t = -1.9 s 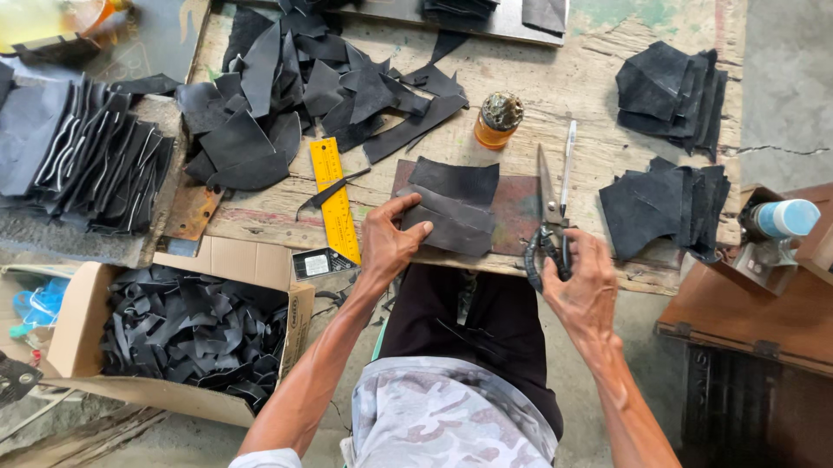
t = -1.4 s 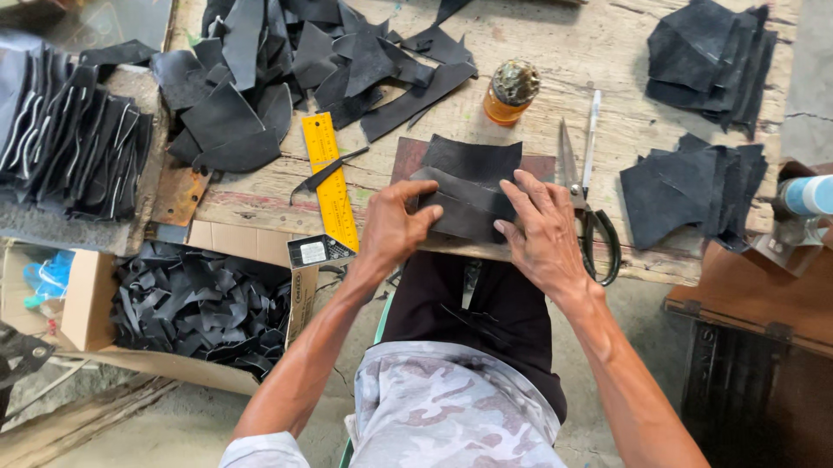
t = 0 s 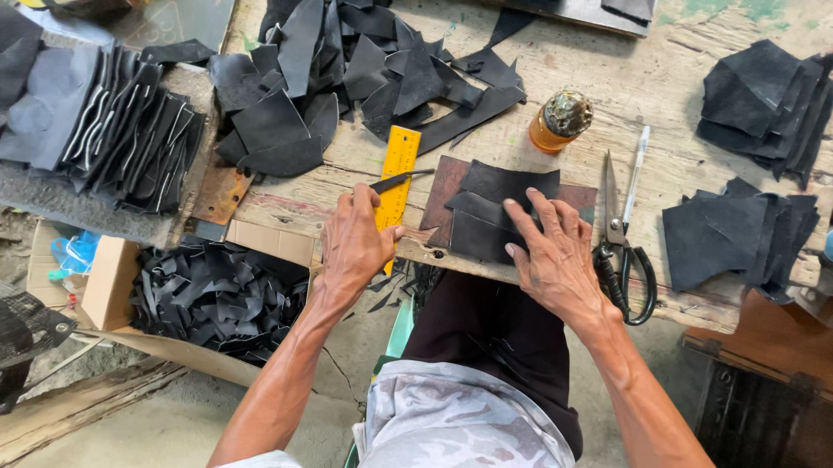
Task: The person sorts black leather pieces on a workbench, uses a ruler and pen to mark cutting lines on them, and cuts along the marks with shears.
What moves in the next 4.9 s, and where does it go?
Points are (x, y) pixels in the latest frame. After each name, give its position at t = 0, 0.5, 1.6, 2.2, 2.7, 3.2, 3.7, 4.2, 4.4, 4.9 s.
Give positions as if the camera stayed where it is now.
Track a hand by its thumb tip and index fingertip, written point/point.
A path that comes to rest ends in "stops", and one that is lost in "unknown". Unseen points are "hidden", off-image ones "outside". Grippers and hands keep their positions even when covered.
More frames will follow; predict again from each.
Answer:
yellow try-square ruler: (394, 198) (351, 207) (449, 220) (448, 222) (447, 226) (448, 223) stops
thin black leather strip: (392, 182) (357, 182) (386, 147) stops
left hand: (399, 230)/(371, 200) (351, 233)/(337, 212) (441, 234)/(438, 183) (442, 236)/(441, 190) (443, 239)/(442, 192) (446, 238)/(446, 193) stops
right hand: (511, 252)/(507, 203) (498, 242)/(493, 202) (479, 247)/(488, 187) (478, 250)/(487, 190) (476, 253)/(485, 191) (478, 251)/(485, 189) stops

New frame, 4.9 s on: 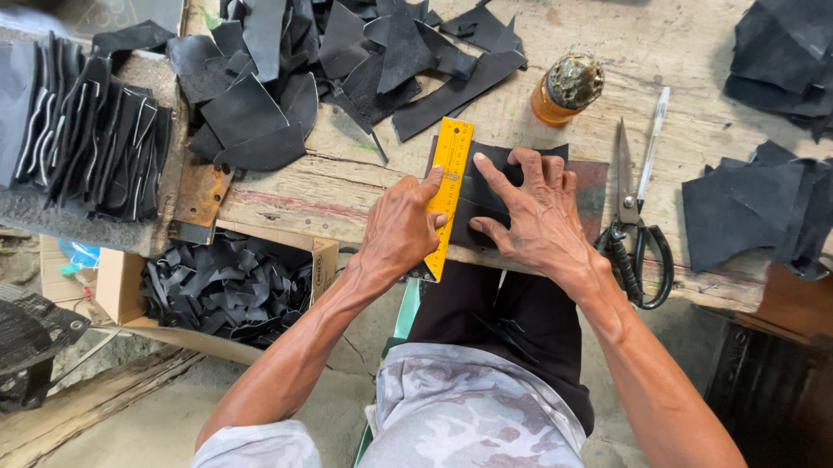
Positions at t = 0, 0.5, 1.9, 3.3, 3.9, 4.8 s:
yellow try-square ruler: (444, 198) (444, 197) (446, 198) (446, 196) (444, 192) (383, 170)
white pen: (653, 146) (653, 146) (516, 186) (499, 230) (489, 262) (640, 271)
left hand: (439, 219)/(437, 167) (439, 217)/(441, 167) (442, 219)/(439, 166) (442, 217)/(440, 164) (442, 217)/(438, 160) (387, 197)/(369, 144)
right hand: (476, 229)/(480, 162) (707, 161)/(709, 155) (496, 180)/(495, 160) (479, 221)/(473, 206) (471, 251)/(464, 241) (618, 254)/(604, 235)

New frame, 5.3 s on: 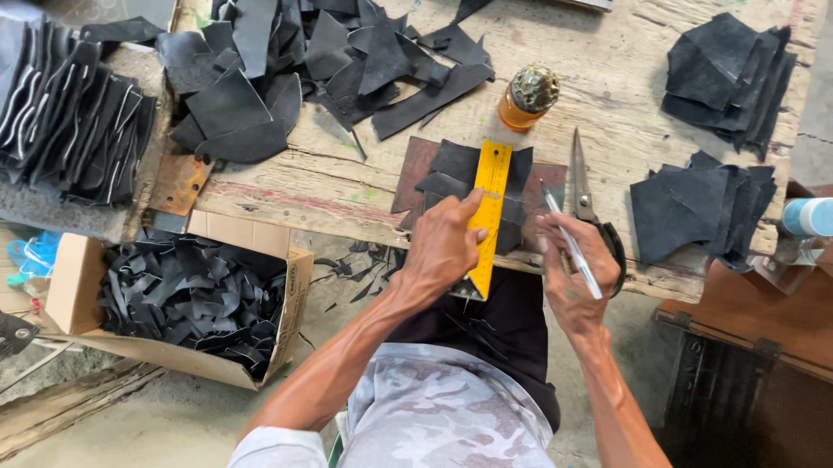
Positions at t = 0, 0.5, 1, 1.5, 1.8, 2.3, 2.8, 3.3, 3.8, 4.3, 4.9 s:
yellow try-square ruler: (487, 218) (499, 205) (504, 207) stops
white pen: (570, 239) (565, 228) (563, 228) (564, 229) (563, 230) (565, 230) (569, 229) (569, 229) (578, 224) (573, 195) (566, 199)
left hand: (480, 233)/(479, 187) (496, 218)/(500, 178) (502, 222)/(503, 182) (502, 223)/(507, 184) (501, 223)/(506, 185) (500, 222)/(510, 186) stops
right hand: (544, 237)/(554, 215) (540, 229)/(548, 204) (543, 229)/(547, 203) (542, 230)/(546, 204) (541, 231)/(547, 205) (545, 231)/(549, 205) (547, 230)/(553, 204) (548, 230)/(554, 204) (562, 217)/(559, 200) (567, 183)/(561, 171) (556, 186)/(553, 175)

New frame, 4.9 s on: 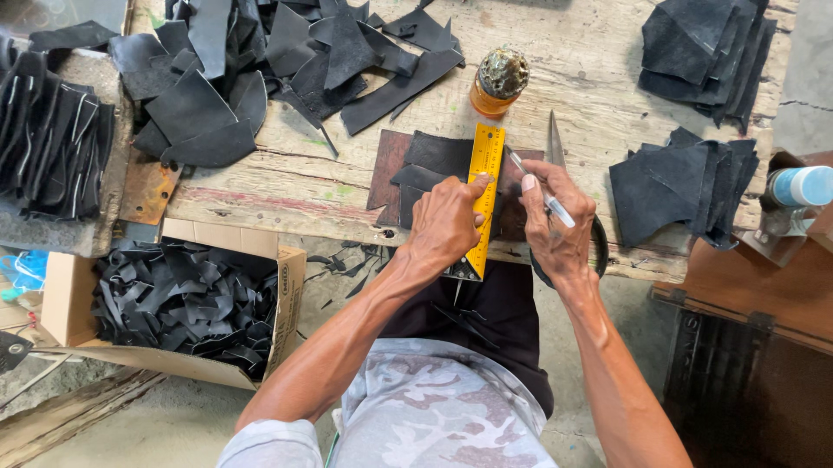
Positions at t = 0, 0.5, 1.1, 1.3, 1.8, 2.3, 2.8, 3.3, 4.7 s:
black-handled shears: (561, 194) (561, 194) (561, 194) (561, 194) (561, 194) (561, 194) (561, 194) (561, 194) (590, 265)
yellow try-square ruler: (482, 200) (479, 198) (476, 196) (475, 196) (476, 196) (477, 197) (477, 197) (477, 196) (274, 185)
white pen: (540, 189) (533, 231) (530, 255) (530, 252) (528, 251) (530, 239) (520, 277) (563, 296) (575, 180)
rectangular black leather piece: (449, 183) (449, 183) (449, 183) (449, 183) (449, 183) (449, 183) (449, 183) (449, 183) (446, 213)
left hand: (479, 217)/(486, 178) (475, 217)/(486, 176) (473, 215)/(482, 177) (472, 214)/(483, 175) (473, 216)/(483, 176) (473, 215)/(484, 175) (475, 215)/(483, 176) (476, 214)/(486, 173) (397, 232)/(397, 196)
right hand: (529, 176)/(526, 164) (523, 219)/(520, 205) (520, 241)/(516, 227) (521, 238)/(517, 225) (519, 238)/(515, 225) (520, 229)/(520, 215) (513, 265)/(510, 249) (545, 269)/(531, 261) (557, 362)/(563, 297)

